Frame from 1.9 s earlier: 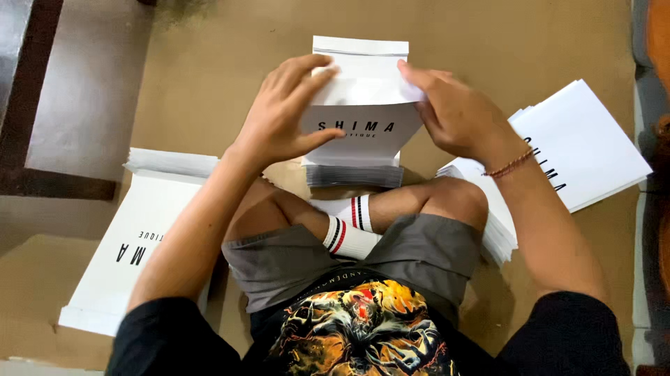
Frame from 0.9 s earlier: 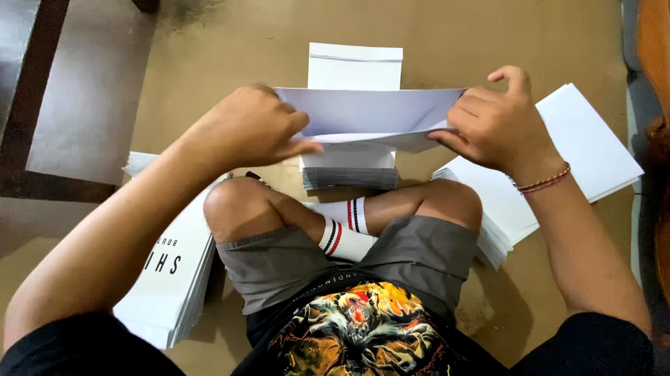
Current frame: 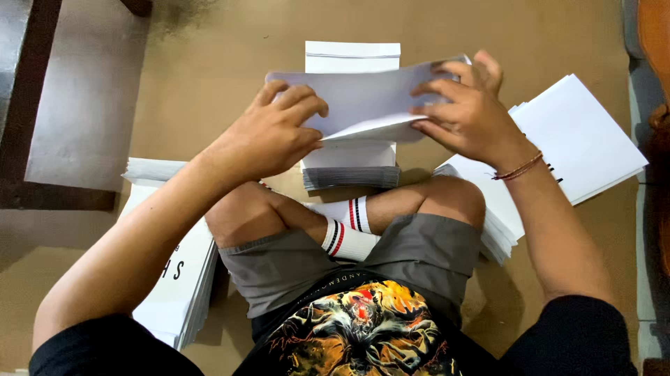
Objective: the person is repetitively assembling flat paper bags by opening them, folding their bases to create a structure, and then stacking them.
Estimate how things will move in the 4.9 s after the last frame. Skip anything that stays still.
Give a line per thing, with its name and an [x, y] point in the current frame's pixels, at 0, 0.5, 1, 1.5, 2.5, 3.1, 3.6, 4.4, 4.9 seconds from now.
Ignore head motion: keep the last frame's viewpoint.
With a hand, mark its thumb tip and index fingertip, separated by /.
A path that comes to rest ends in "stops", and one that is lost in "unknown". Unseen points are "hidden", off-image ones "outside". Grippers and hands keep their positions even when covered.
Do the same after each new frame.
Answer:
white SHIMA paper bag: [364, 110] [352, 102] [340, 85] [377, 120] [426, 85] [384, 116] [373, 113] [388, 124] [389, 142]
left hand: [322, 144]/[314, 139] [313, 136]/[298, 134] [330, 123]/[346, 125] [325, 102]/[342, 125] [366, 103]/[373, 90] [316, 85]/[324, 75] [341, 178]/[350, 150] [363, 133]/[345, 90] [337, 131]/[337, 136]
right hand: [412, 124]/[411, 123] [389, 114]/[385, 117] [378, 127]/[379, 116] [395, 171]/[409, 127] [392, 125]/[391, 116] [394, 125]/[423, 132] [374, 164]/[406, 117] [387, 158]/[394, 161] [457, 119]/[475, 124]

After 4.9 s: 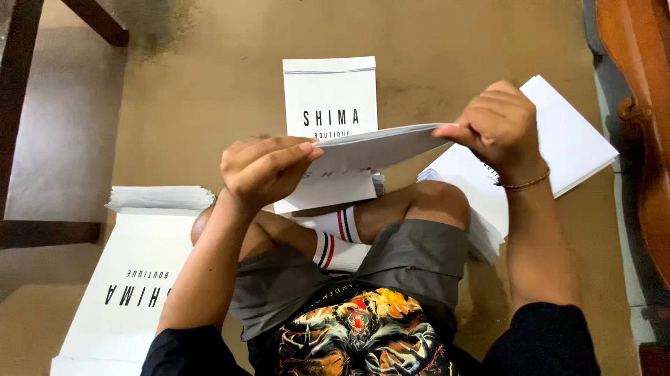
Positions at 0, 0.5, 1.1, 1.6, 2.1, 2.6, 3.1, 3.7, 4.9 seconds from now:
white SHIMA paper bag: [361, 157] [433, 108] [531, 158] [523, 158] stops
white SHIMA paper bag: [331, 117] [331, 117] [331, 117] [330, 120] [333, 114] [322, 130] [327, 140] [341, 136] [326, 125]
left hand: [313, 148]/[314, 154] [296, 214]/[264, 157] [372, 187]/[368, 167] [314, 159]/[298, 145] [288, 156]/[287, 150] [296, 131]/[252, 89] [301, 121]/[300, 121] [299, 174]/[273, 149] [286, 149]/[273, 150]
right hand: [429, 127]/[448, 130] [473, 133]/[485, 121] [564, 178]/[593, 172] [506, 155]/[538, 144] [372, 128]/[374, 94] [375, 106]/[357, 82] [370, 149]/[356, 138] [400, 140]/[426, 134] [371, 129]/[377, 129]

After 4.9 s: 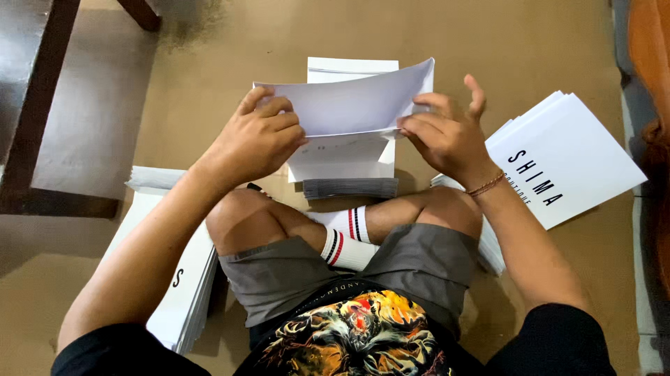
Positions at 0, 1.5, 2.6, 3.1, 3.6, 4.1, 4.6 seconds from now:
white SHIMA paper bag: [351, 120] [388, 115] [371, 116] [366, 116] [403, 152] [391, 168] [532, 124]
left hand: [309, 140]/[296, 140] [388, 148]/[352, 148] [331, 131]/[342, 150] [369, 146]/[338, 165] [366, 138]/[375, 124] [323, 139]/[322, 150] [325, 111]/[325, 95]
right hand: [394, 127]/[400, 128] [402, 144]/[426, 165] [394, 180]/[422, 112] [370, 156]/[399, 161] [388, 149]/[385, 126] [454, 142]/[493, 152] [577, 160]/[619, 149]

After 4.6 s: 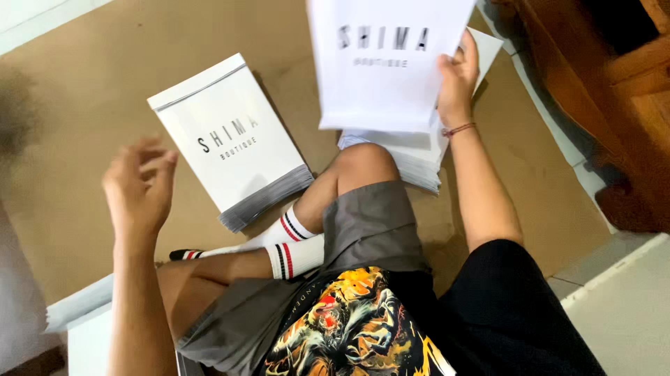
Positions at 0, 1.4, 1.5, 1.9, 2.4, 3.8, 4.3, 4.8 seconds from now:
white SHIMA paper bag: [385, 44] [386, 95] stops
white SHIMA paper bag: [230, 141] [211, 161] [207, 161] [196, 168] [207, 154] [191, 148] [165, 142] [189, 137]
left hand: [166, 150]/[157, 133] [182, 188]/[129, 147] [160, 173]/[146, 150] [138, 158]/[144, 162] [201, 191]/[179, 183] [167, 188]/[152, 200] [136, 156]/[161, 187] [241, 204]/[215, 191]
right hand: [436, 58]/[462, 29] [256, 112]/[228, 103] [263, 116]/[236, 122] [243, 177]/[250, 171] [239, 148]/[241, 138] [230, 125]/[233, 133] [221, 168]/[202, 69] [237, 189]/[221, 153]

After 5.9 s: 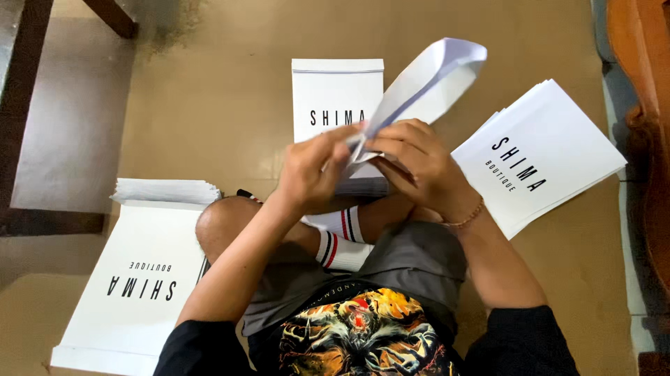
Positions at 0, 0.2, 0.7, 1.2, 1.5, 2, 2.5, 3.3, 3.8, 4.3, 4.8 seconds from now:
white SHIMA paper bag: [408, 110] [430, 127] [346, 120] [356, 128] [347, 122] [388, 143] [406, 174] [468, 119] [523, 174] [528, 166] [528, 166]
white SHIMA paper bag: [337, 115] [337, 115] [337, 115] [337, 115] [337, 115] [337, 115] [337, 115] [337, 115] [332, 124] [346, 125] [333, 154]
left hand: [345, 141]/[352, 119] [368, 164]/[373, 157] [349, 139]/[350, 152] [349, 194]/[347, 162] [356, 156]/[325, 173] [361, 154]/[342, 123] [361, 173]/[365, 167] [324, 107]/[290, 46] [309, 163]/[276, 144] [289, 164]/[285, 157] [317, 160]/[290, 96]
right hand: [375, 155]/[369, 145] [376, 163]/[389, 157] [367, 160]/[402, 170] [358, 183]/[383, 156] [365, 180]/[391, 184] [394, 175]/[387, 177] [405, 154]/[402, 147] [499, 156]/[523, 141] [529, 216]/[551, 210] [410, 126]/[428, 87] [388, 142]/[367, 121]

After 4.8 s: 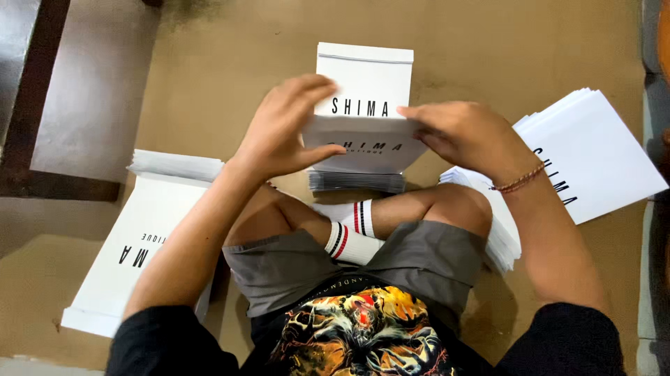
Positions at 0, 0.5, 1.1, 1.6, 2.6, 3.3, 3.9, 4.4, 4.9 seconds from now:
white SHIMA paper bag: [364, 144] [371, 145] [370, 144] [383, 129] [365, 119] [390, 123] [390, 101] [445, 104] [406, 126]
left hand: [347, 150]/[328, 80] [330, 140]/[346, 120] [326, 101]/[351, 73] [321, 131]/[333, 122] [333, 139]/[313, 138] [339, 108]/[351, 137] [397, 159]/[362, 166] [390, 156]/[394, 111] [340, 97]/[358, 80]
right hand: [421, 137]/[401, 113] [434, 138]/[406, 120] [409, 179]/[404, 189] [451, 130]/[458, 138] [418, 122]/[415, 126] [394, 199]/[422, 164] [404, 132]/[427, 159] [398, 140]/[399, 135] [418, 140]/[447, 151]

